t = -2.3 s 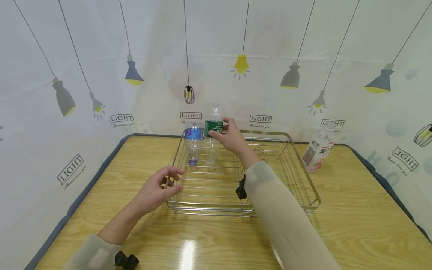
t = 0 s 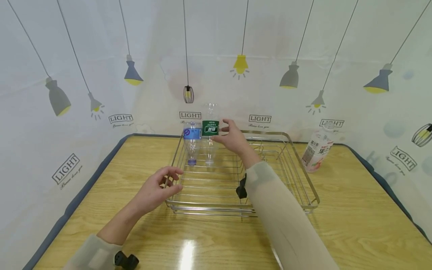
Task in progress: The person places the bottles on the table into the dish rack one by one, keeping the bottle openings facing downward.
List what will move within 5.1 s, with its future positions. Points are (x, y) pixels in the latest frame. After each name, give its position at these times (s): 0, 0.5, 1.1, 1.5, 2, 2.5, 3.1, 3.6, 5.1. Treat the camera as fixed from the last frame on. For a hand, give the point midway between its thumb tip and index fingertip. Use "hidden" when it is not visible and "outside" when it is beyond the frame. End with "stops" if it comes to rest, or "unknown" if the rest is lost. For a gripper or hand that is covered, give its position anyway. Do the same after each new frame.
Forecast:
pink and white peach drink bottle: (319, 149) (319, 149) (319, 149) (319, 149) (319, 149) (319, 149) (319, 149) (319, 148) (329, 138)
right hand: (218, 128) (217, 112) (232, 106) (259, 112) (300, 118) (327, 129) (330, 140) (324, 138) (329, 131)

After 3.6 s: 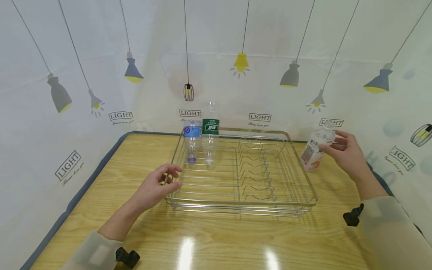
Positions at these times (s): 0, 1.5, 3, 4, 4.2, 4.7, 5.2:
pink and white peach drink bottle: (318, 147) (328, 138) (278, 141) (252, 154) (250, 156) (246, 159) (242, 156)
left hand: (184, 176) (179, 171) (219, 155) (236, 154) (238, 154) (234, 158) (219, 161)
right hand: (324, 137) (329, 131) (276, 133) (250, 154) (248, 157) (248, 157) (261, 153)

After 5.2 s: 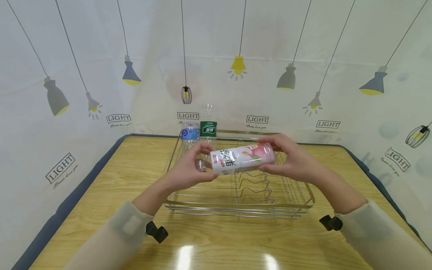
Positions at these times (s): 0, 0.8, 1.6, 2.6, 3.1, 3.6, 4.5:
pink and white peach drink bottle: (238, 158) (236, 157) (236, 153) (228, 147) (229, 148) (229, 149) (238, 127)
left hand: (217, 163) (224, 161) (228, 158) (224, 150) (225, 150) (224, 150) (183, 164)
right hand: (258, 155) (256, 151) (249, 143) (235, 144) (234, 143) (233, 143) (241, 122)

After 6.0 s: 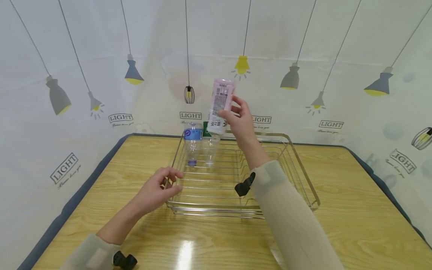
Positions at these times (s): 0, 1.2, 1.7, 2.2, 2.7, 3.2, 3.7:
pink and white peach drink bottle: (220, 110) (231, 130) (227, 132) stops
right hand: (225, 104) (234, 123) (235, 125) (231, 129) stops

